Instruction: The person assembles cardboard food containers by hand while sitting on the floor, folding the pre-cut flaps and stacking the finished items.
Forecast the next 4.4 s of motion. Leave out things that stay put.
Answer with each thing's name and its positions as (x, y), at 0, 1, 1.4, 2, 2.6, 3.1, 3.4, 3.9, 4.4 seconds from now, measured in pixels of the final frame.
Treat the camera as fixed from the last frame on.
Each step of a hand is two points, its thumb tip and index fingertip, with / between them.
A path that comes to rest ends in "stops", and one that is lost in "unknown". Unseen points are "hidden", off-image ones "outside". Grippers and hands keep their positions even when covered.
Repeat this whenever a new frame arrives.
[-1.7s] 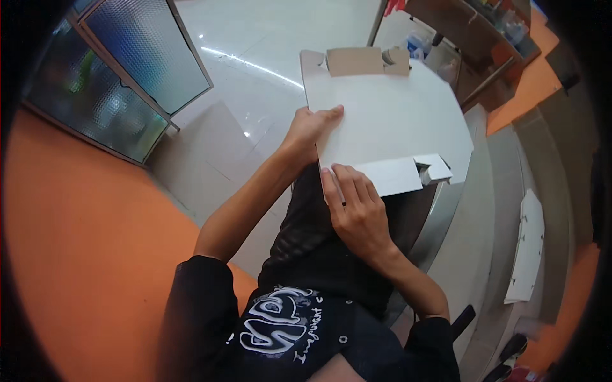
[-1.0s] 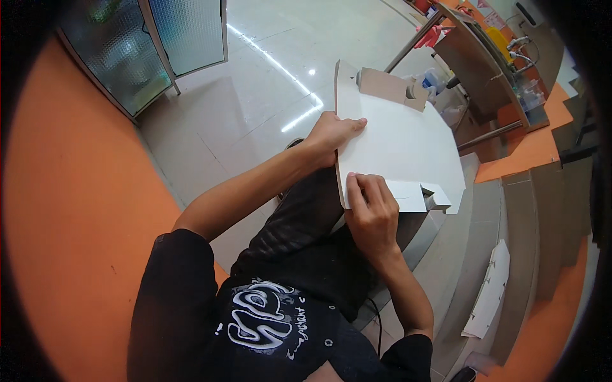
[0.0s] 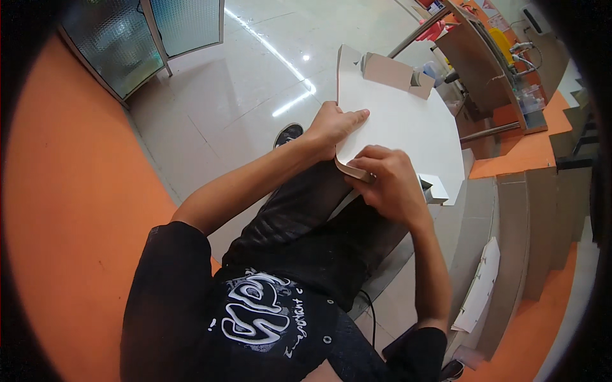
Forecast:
stack of flat white box blanks: (402, 124) (399, 109) (400, 123) (387, 128) (392, 138) (406, 138) (408, 139) (390, 141) (413, 144)
left hand: (367, 111)/(364, 118) (357, 113)/(358, 119) (361, 111)/(361, 118) (364, 118)/(360, 124) (362, 119)/(360, 122) (351, 126)/(352, 123) (352, 123)/(352, 122) (360, 126)/(344, 124) (357, 119)/(349, 120)
right hand: (357, 182)/(354, 171) (350, 174)/(352, 158) (342, 192)/(348, 175) (343, 71)/(336, 67) (351, 74)/(345, 68) (341, 93)/(341, 86) (343, 93)/(341, 83) (468, 144)/(480, 137) (467, 176)/(485, 160)

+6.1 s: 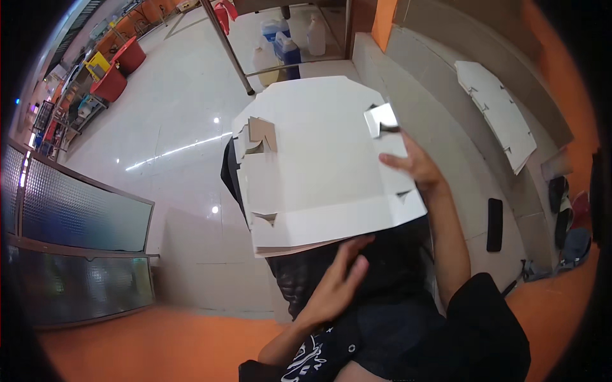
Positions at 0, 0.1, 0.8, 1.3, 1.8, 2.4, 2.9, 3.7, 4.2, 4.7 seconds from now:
stack of flat white box blanks: (325, 162) (326, 156) (326, 165) (330, 173) (311, 190) (283, 215) stops
red and white cardboard food box: hidden hidden hidden (329, 159) (341, 146) (305, 157) (341, 133) (272, 139) (278, 121) (290, 127)
left hand: (366, 258)/(364, 239) (363, 303)/(367, 270) (286, 220)/(260, 206) (292, 218)/(266, 203) (201, 210)/(224, 175) (264, 196)/(274, 181) (268, 198)/(252, 184) (339, 166)/(362, 160) (351, 159)/(374, 149) (376, 201)/(376, 170)
right hand: (378, 157)/(379, 130) (378, 147)/(383, 118) (386, 165)/(403, 133) (401, 152)/(404, 142) (445, 116)/(441, 97) (413, 146)/(422, 108) (422, 165)/(420, 139) (397, 226)/(386, 204) (402, 212)/(384, 193) (412, 175)/(401, 141)

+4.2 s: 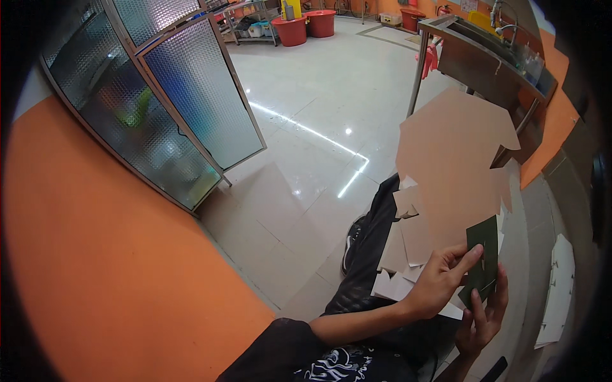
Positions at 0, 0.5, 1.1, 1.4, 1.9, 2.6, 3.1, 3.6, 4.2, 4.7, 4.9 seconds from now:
red and white cardboard food box: (454, 191) (456, 201) (432, 233) (429, 229) (434, 220) (431, 219) (433, 223) (461, 214) (477, 242) (457, 258) (450, 249)
left hand: (478, 252)/(491, 255) (470, 289)/(483, 270) (416, 259)/(421, 258) (425, 250)/(429, 253) (431, 267)/(429, 252) (428, 270)/(423, 247) (442, 289)/(428, 245) (452, 299)/(440, 244) (450, 288)/(432, 236) (427, 263)/(418, 225) (415, 255)/(412, 224)
right hand: (473, 308)/(475, 288) (495, 289)/(502, 263) (486, 278)/(488, 265) (419, 319)/(430, 303) (425, 299)/(429, 287) (441, 292)/(455, 268) (430, 297)/(444, 265) (457, 260)/(463, 244) (452, 276)/(458, 267) (492, 259)/(501, 246) (494, 250)/(496, 245)

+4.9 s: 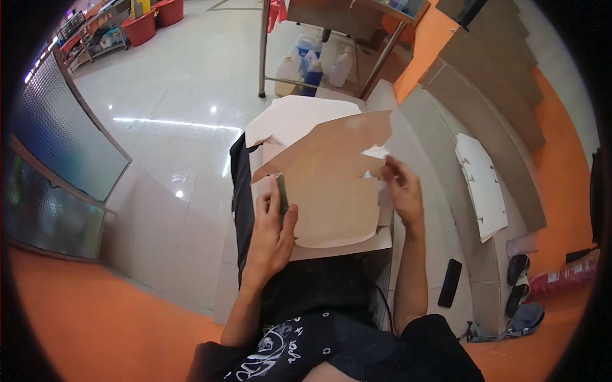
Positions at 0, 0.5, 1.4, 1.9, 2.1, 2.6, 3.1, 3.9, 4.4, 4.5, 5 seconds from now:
red and white cardboard food box: (330, 186) (323, 184) (317, 170) (307, 174) (307, 174) (312, 190) (286, 208) (296, 214) (303, 231) (303, 230) (349, 211)
left hand: (292, 207)/(275, 178) (375, 257)/(353, 212) (344, 233)/(342, 211) (345, 236)/(341, 205) (347, 233)/(343, 195) (350, 250)/(360, 221) (307, 266)/(316, 240) (308, 226)/(316, 207) (316, 227)/(325, 214) (318, 228)/(327, 214) (259, 216)/(249, 181)
right hand: (384, 170)/(384, 163) (393, 174)/(393, 169) (366, 196)/(366, 180) (357, 208)/(360, 188) (352, 210)/(355, 193) (351, 225)/(367, 182) (340, 263)/(332, 211) (349, 202)/(335, 190) (370, 187)/(343, 192) (370, 186)/(343, 197) (388, 172)/(356, 193)

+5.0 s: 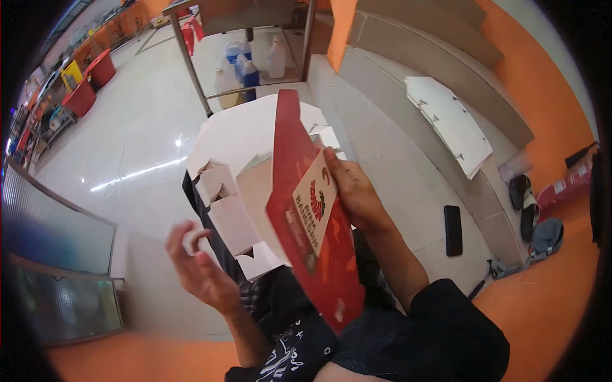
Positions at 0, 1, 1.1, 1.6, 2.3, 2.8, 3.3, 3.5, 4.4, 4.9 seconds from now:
stack of flat white box blanks: (239, 148) (239, 148) (239, 148) (239, 148) (239, 148) (239, 148) (239, 148) (239, 148) (239, 148) (306, 135)
red and white cardboard food box: (301, 205) (237, 268) (237, 268) (236, 256) (400, 136) (384, 132) (290, 127) (287, 125) hidden hidden
white cardboard food box with green flaps: hidden hidden hidden hidden hidden hidden (228, 203) (233, 203) (240, 178) (239, 188)
left hand: (205, 249)/(191, 217) (202, 250)/(220, 222) (203, 252)/(221, 224) (190, 251)/(208, 220) (279, 203)/(245, 177) (220, 223)/(182, 216) (194, 251)/(165, 246) (197, 261)/(168, 252) (224, 246)/(212, 213) (194, 242)/(198, 227)
right hand: (327, 150)/(304, 183) (292, 224)/(268, 233) (292, 226)/(268, 234) (304, 215)/(276, 224) (419, 171)/(415, 164) (398, 161)/(396, 154) (319, 139)/(322, 130) (312, 142)/(322, 132) (332, 177)/(335, 153) (351, 240)/(321, 164)

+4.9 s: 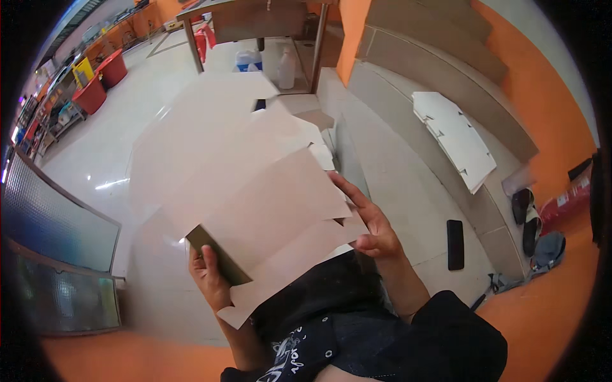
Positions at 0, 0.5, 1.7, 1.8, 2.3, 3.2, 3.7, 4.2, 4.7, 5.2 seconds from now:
stack of flat white box blanks: (318, 148) (278, 194) (398, 200) (391, 200) (399, 202) stops
white cardboard food box with green flaps: (249, 196) (187, 244) (220, 231) (223, 227) (268, 162) (273, 152) (279, 151) (316, 130) (255, 166) (270, 151)
left hand: (203, 245)/(207, 231) (164, 280)/(164, 264) (172, 285)/(171, 270) (175, 283)/(174, 268) (219, 211)/(211, 201) (310, 176)/(321, 169) (335, 183)/(339, 173) (254, 200)/(271, 173) (289, 190)/(269, 173) (295, 196)/(279, 173)
right hand: (356, 250)/(329, 177) (330, 203)/(343, 178) (427, 212)/(436, 195) (411, 211)/(421, 189) (334, 197)/(335, 176) (333, 220)/(329, 201) (349, 199)/(353, 176) (390, 146)/(371, 142) (310, 239)/(301, 230) (308, 221)/(303, 218)

